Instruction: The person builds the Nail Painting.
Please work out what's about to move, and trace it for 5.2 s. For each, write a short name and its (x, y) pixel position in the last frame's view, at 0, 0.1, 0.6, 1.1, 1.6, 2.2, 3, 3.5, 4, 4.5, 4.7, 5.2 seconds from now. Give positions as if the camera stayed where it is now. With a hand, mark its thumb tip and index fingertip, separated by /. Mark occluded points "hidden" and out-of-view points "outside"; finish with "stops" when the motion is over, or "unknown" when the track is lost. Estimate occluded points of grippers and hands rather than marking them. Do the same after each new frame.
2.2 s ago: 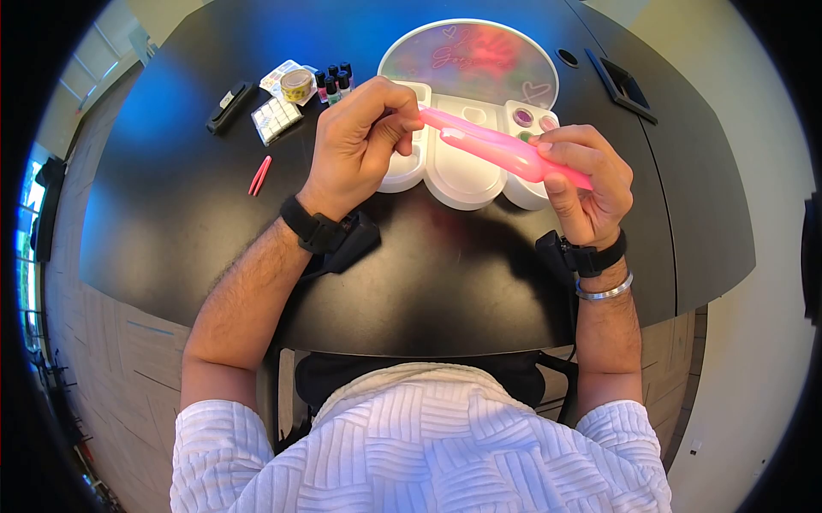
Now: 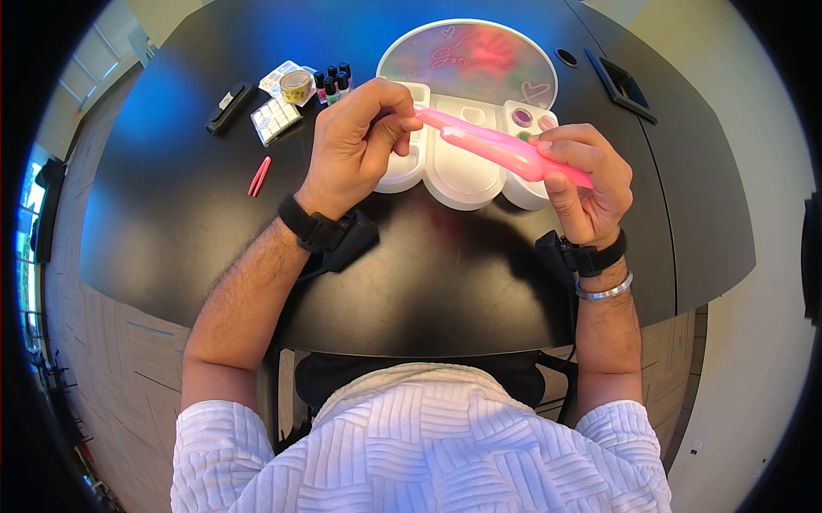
pink practice hand: (503, 149) (503, 149) (503, 149) (504, 151) (505, 149) (502, 149) (499, 152) (490, 159) (499, 158) (477, 120) (463, 88) (483, 124)
left hand: (408, 114)/(405, 113) (407, 114)/(405, 115) (408, 111)/(404, 111) (407, 110)/(405, 116) (408, 108)/(404, 113) (410, 110)/(407, 105) (404, 130)/(409, 122) (399, 133)/(402, 126) (420, 125)/(419, 105) (426, 122)/(432, 92) (422, 122)/(434, 108) (451, 179)/(477, 169)
right hand: (540, 166)/(543, 143) (540, 166)/(543, 143) (539, 167)/(544, 143) (539, 167)/(542, 143) (540, 166)/(545, 142) (536, 168)/(542, 145) (530, 166)/(540, 149) (521, 170)/(533, 156) (531, 171)/(542, 148) (541, 118)/(543, 102) (530, 129)/(535, 106) (506, 153)/(496, 126)

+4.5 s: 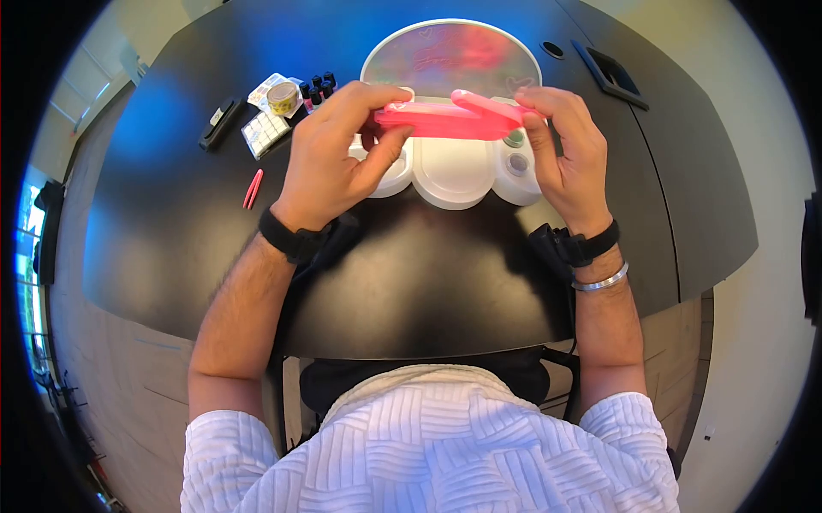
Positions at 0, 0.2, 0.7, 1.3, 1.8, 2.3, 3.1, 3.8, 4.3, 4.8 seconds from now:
pink practice hand: (456, 119) (438, 88) (464, 122) (459, 121) (463, 122) (469, 126) (482, 118) stops
small round clear jar: (284, 99) (284, 99) (284, 99) (284, 99) (284, 99) (284, 99) (278, 93) (273, 88) (401, 100) (416, 118)
left hand: (406, 125)/(409, 95) (402, 125)/(411, 111) (436, 180)/(461, 168) (425, 150)/(449, 126) (411, 149)/(454, 119) (426, 120)/(458, 117) (306, 75)/(310, 54) (277, 92)/(277, 67) (400, 113)/(408, 86) (402, 120)/(412, 90)
right hand: (521, 112)/(522, 96) (512, 124)/(515, 101) (490, 149)/(478, 123) (497, 152)/(476, 125) (491, 152)/(473, 116) (493, 154)/(478, 119) (523, 143)/(498, 110) (510, 143)/(493, 127) stops

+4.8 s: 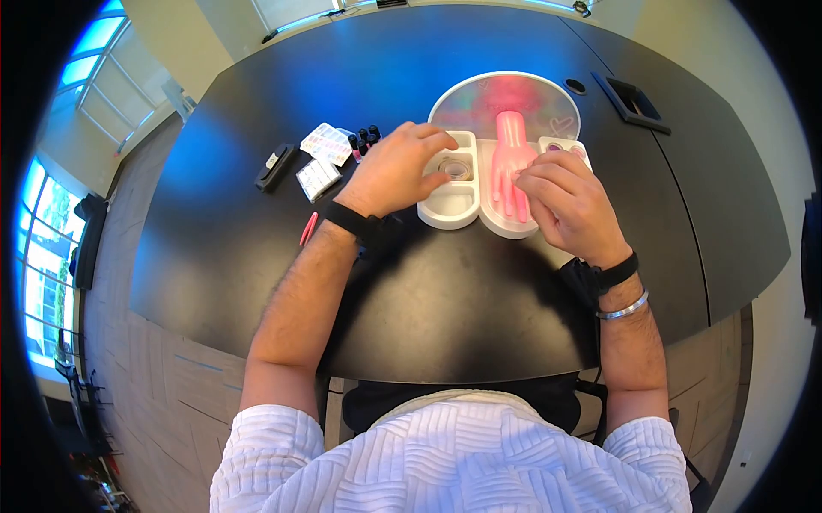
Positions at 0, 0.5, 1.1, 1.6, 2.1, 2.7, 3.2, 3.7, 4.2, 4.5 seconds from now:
clear rectangular plastic lid: hidden hidden (334, 141) (375, 104) (439, 163) (403, 145) (393, 173) stops
left hand: (443, 170)/(450, 142) (339, 128)/(333, 107) (332, 155)/(322, 130) (363, 124)/(358, 91) (420, 168)/(428, 136) (397, 164)/(392, 132) (328, 126)/(323, 109) (310, 173)/(301, 153) (305, 180)/(305, 160) (312, 150)/(314, 138)

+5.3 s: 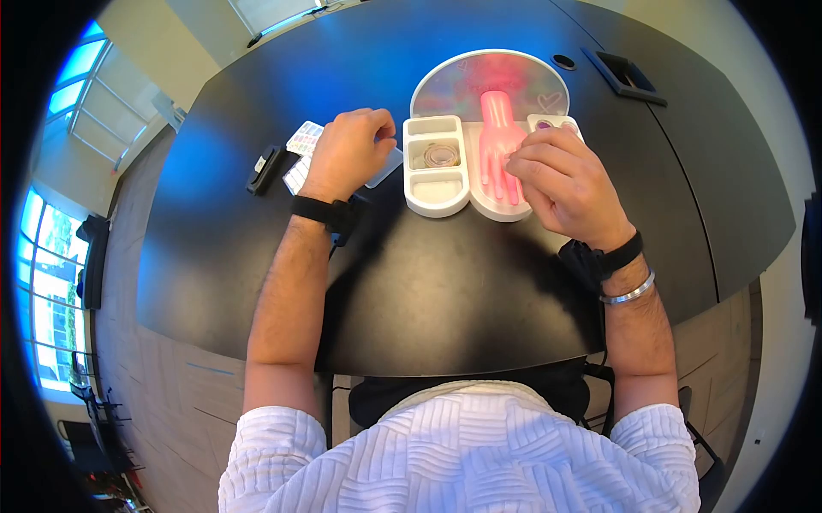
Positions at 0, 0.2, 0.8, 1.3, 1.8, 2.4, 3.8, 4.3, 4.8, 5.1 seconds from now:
clear rectangular plastic lid: (387, 167) (389, 160) (383, 155) (366, 196) (380, 187) (379, 181) (437, 153) stops
colorful nail sticker sheet: (306, 139) (306, 139) (306, 139) (306, 139) (306, 139) (306, 139) (306, 139) (311, 140) (316, 141) (318, 153)
left hand: (389, 139)/(384, 132) (387, 158)/(380, 144) (377, 164)/(370, 144) (377, 166)/(373, 145) (376, 187)/(364, 159) (373, 195)/(381, 159) (435, 173)/(436, 153) (362, 111)/(352, 100) (323, 153)/(294, 130) (326, 160)/(295, 133)

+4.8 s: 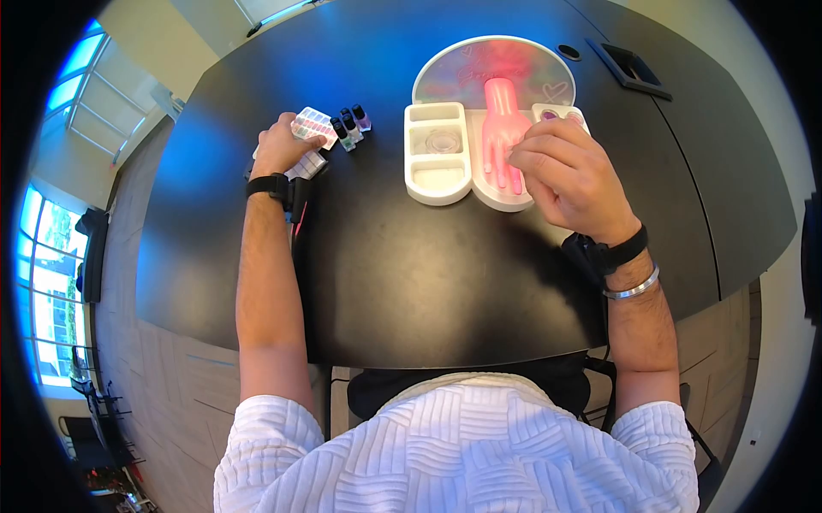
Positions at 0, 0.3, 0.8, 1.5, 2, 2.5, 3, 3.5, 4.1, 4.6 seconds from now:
clear compartment box of fake nails: hidden (314, 121) (321, 118) (289, 97) (380, 82) (434, 89) (447, 91) (438, 91) (436, 94) (447, 92)
colorful nail sticker sheet: (315, 127) (317, 138) (321, 159) stops
left hand: (323, 140)/(293, 117) (326, 147)/(295, 120) (331, 130)/(308, 119) (309, 102)/(265, 79) (405, 93)/(348, 44) (451, 96)/(408, 52) (422, 86)/(419, 63) (434, 117)/(430, 88) (431, 125)/(426, 106) (318, 148)/(291, 141)
right hand: (531, 163)/(518, 158) (528, 164)/(516, 160) (530, 164)/(515, 160) (532, 164)/(517, 158) (529, 166)/(514, 158) (528, 171)/(519, 160) (525, 176)/(519, 168) stops

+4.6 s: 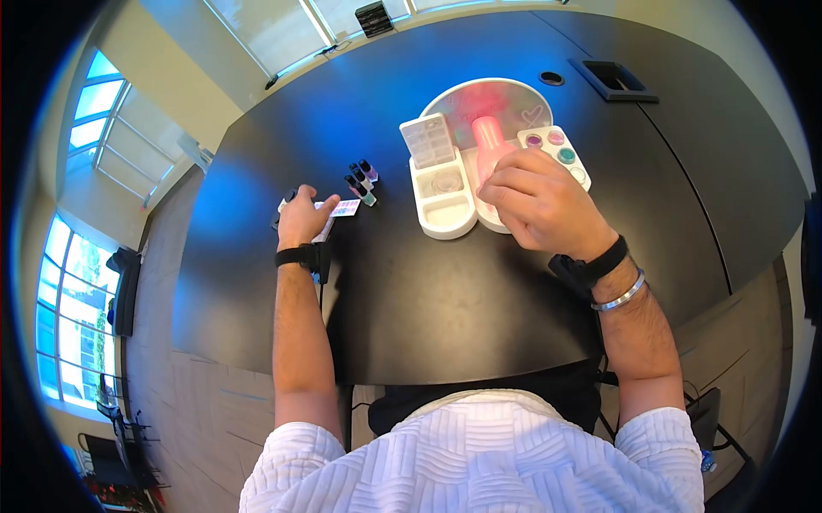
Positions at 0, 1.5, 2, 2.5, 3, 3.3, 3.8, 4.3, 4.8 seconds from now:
colorful nail sticker sheet: (338, 208) (440, 142) stops
white adhesive tab sheet: (322, 228) (322, 228) (325, 226) (320, 220) (405, 155) (439, 150) stops
pink tweezers: (322, 258) (322, 258) (322, 258) (322, 258) (322, 258) (322, 258) (322, 258) (322, 258) (346, 245)
left hand: (336, 195)/(313, 190) (410, 134)/(412, 117) (330, 216)/(304, 184) (314, 210)/(305, 199) (391, 144)/(391, 131) (421, 139)/(422, 130) (406, 150)/(407, 142) (326, 235)/(317, 223) (352, 226)/(354, 215)

